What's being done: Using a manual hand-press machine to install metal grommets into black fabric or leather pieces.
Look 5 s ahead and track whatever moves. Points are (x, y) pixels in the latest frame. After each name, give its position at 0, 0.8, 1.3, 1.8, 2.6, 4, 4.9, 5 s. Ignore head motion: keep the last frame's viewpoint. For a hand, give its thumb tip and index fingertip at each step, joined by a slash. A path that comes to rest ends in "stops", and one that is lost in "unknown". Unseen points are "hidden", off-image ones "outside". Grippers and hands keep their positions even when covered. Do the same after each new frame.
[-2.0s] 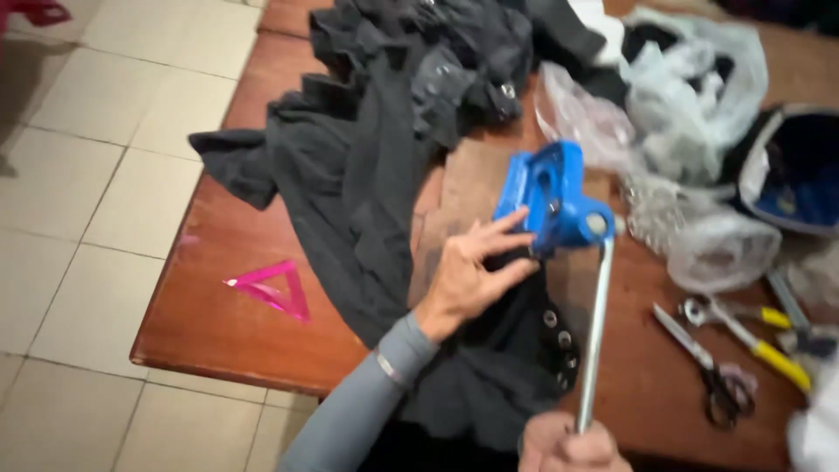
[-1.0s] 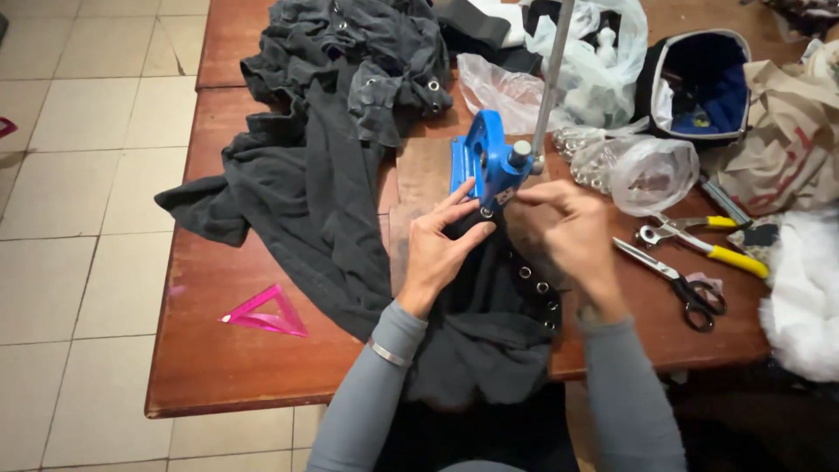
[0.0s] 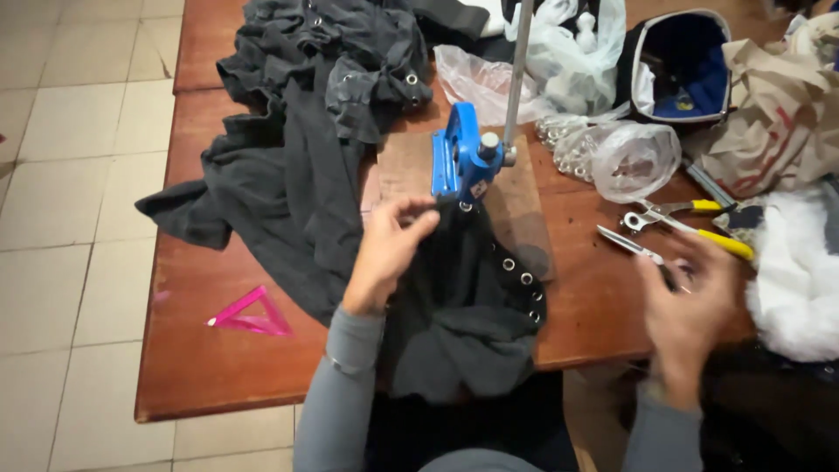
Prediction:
black garment with grommets: (465, 302) (480, 328) (466, 330) (477, 324) (470, 320) (468, 330) (466, 322) (467, 323)
left hand: (436, 218)/(435, 202) (432, 310)/(432, 305) (419, 269)/(409, 274) (441, 283)/(440, 263) (433, 280)/(430, 264) (459, 271)/(447, 265) (442, 256)/(430, 244) (444, 256)/(434, 248)
right hand: (640, 256)/(683, 234) (567, 270)/(553, 275) (518, 258)/(519, 260) (581, 163)/(586, 158) (511, 201)/(513, 192) (487, 268)/(488, 261) (489, 258)/(497, 239) (489, 257)/(497, 239)

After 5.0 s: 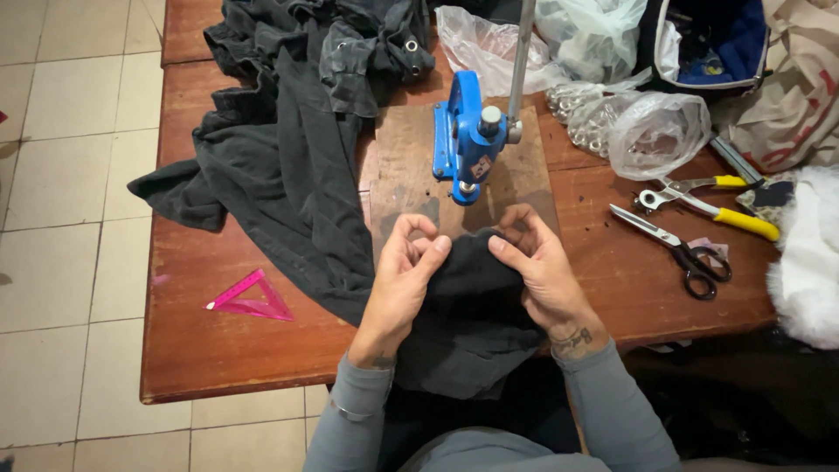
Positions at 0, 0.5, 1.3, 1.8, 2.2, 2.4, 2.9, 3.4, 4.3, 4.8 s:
black garment with grommets: (469, 312) (470, 311) (481, 320) (479, 324) (475, 341) (466, 321) (470, 281) (470, 277) (473, 290) (472, 289)
left hand: (445, 242)/(435, 233) (463, 260)/(437, 236) (453, 299)/(470, 302) (442, 310)/(447, 308) (457, 311)/(468, 287) (453, 263)/(453, 257) (436, 181)/(440, 182) (439, 183)/(430, 188) (471, 200)/(464, 171) (467, 203)/(461, 173)
right hand: (494, 243)/(503, 223) (495, 240)/(509, 220) (508, 295)/(509, 309) (509, 290)/(516, 303) (499, 291)/(496, 283) (496, 255)/(493, 253) (494, 162)/(483, 166) (484, 179)/(488, 180) stops

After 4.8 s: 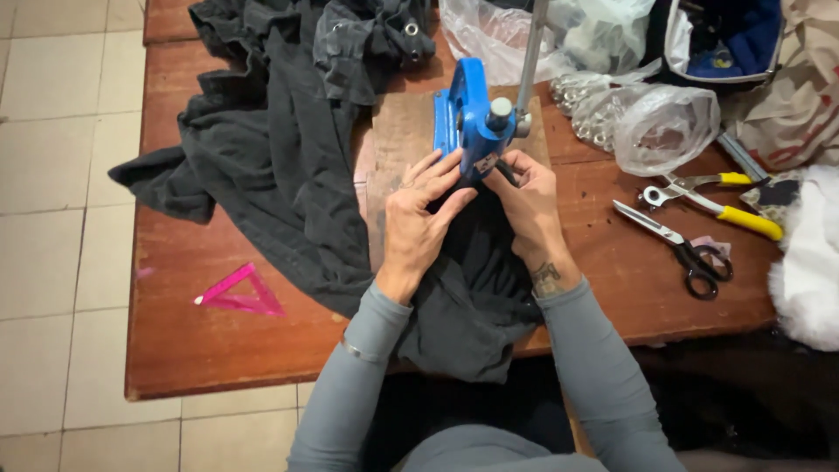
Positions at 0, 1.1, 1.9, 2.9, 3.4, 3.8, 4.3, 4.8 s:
right hand: (485, 167)/(488, 167) (488, 176)/(493, 169) (540, 157)/(556, 152) (473, 186)/(485, 180) (467, 186)/(476, 182) (475, 187)/(488, 176) stops

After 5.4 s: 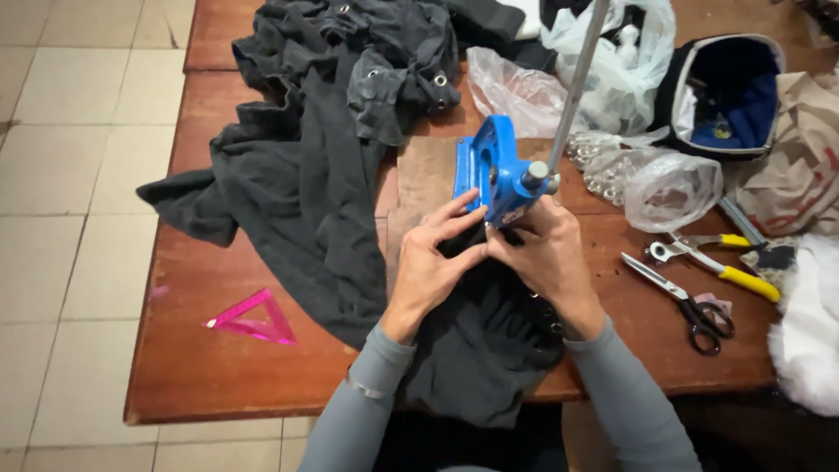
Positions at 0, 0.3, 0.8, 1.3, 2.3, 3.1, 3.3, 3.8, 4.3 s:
black garment with grommets: (478, 330) (482, 327) (479, 339) (478, 337) (488, 341) (488, 341) (487, 352) (509, 362) (508, 364)
metal lever of the blue hand press: (578, 87) (578, 87) hidden hidden (573, 76) (584, 103) stops
silver metal grommet: (488, 226) (487, 226) (487, 226) (487, 226) (487, 226) (490, 277) (490, 295) (514, 311) (499, 307)
left hand: (486, 251)/(484, 207) (484, 245)/(484, 207) (483, 250)/(480, 214) (485, 247)/(481, 212) (484, 256)/(467, 205) (466, 272)/(466, 266) (482, 298)/(472, 276) (507, 314)/(481, 306) (493, 309)/(459, 298)

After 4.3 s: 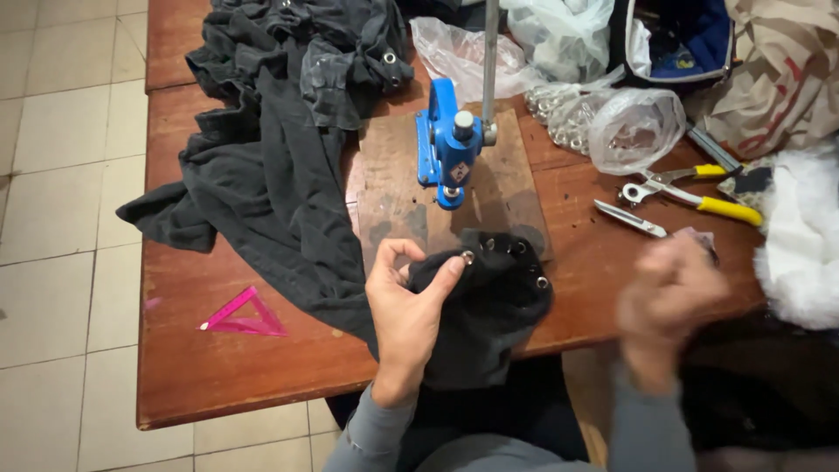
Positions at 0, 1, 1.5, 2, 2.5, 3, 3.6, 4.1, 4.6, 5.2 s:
black garment with grommets: (478, 308) (514, 364) (463, 327) (496, 315) (471, 329) (474, 328) (473, 326) (479, 318) (465, 310) (448, 274)
silver metal grommet: (467, 258) (515, 263) (536, 264) (510, 272) (510, 272) (510, 272) (510, 272) hidden hidden hidden
left hand: (458, 259)/(426, 254) (359, 375)/(303, 376) (398, 295)/(386, 286) (463, 308)/(458, 286) (444, 314)/(436, 289) (459, 316)/(455, 293) (457, 314)/(451, 291) (467, 278)/(463, 267) (436, 241)/(443, 247) (414, 171)/(417, 177)
right hand: (648, 241)/(640, 255) (702, 308)/(708, 312) (545, 242)/(545, 245) (618, 162)/(619, 159) (604, 142)/(616, 134) (626, 130)/(634, 116) (462, 197)/(486, 155) (506, 257)/(506, 250) (489, 250)/(480, 253) (462, 167)/(452, 170)

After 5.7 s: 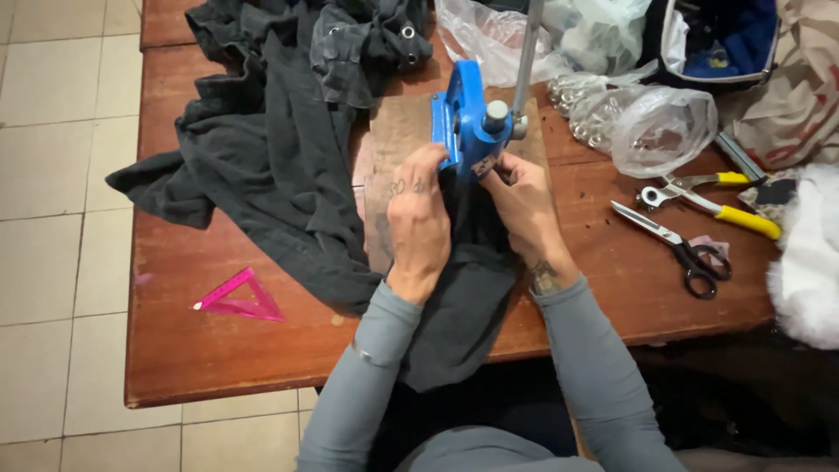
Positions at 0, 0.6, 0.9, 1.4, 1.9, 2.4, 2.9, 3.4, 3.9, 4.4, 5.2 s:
black garment with grommets: (465, 282) (461, 286) (460, 286) (460, 286) (461, 287) (461, 288) (455, 295) stops
silver metal washer ring: hidden hidden hidden hidden hidden (514, 150) (494, 168) (470, 188) (466, 187) (462, 186) (472, 183)
left hand: (436, 173)/(439, 152) (472, 193)/(461, 167) (470, 194)/(461, 165) (472, 195)/(461, 170) (470, 196)/(459, 170) (471, 198)/(460, 171) (470, 200)/(461, 173) (468, 200)/(459, 173) (464, 199)/(459, 175) (465, 201)/(459, 175) (472, 205)/(461, 173)
right hand: (477, 165)/(467, 162) (479, 163)/(467, 164) (481, 163)/(470, 156) (526, 133)/(545, 117) (550, 143)/(556, 143) (536, 150)/(538, 151) (483, 181)/(484, 172) (480, 190)/(483, 178) (477, 193)/(476, 179) (469, 189)/(473, 171) outside

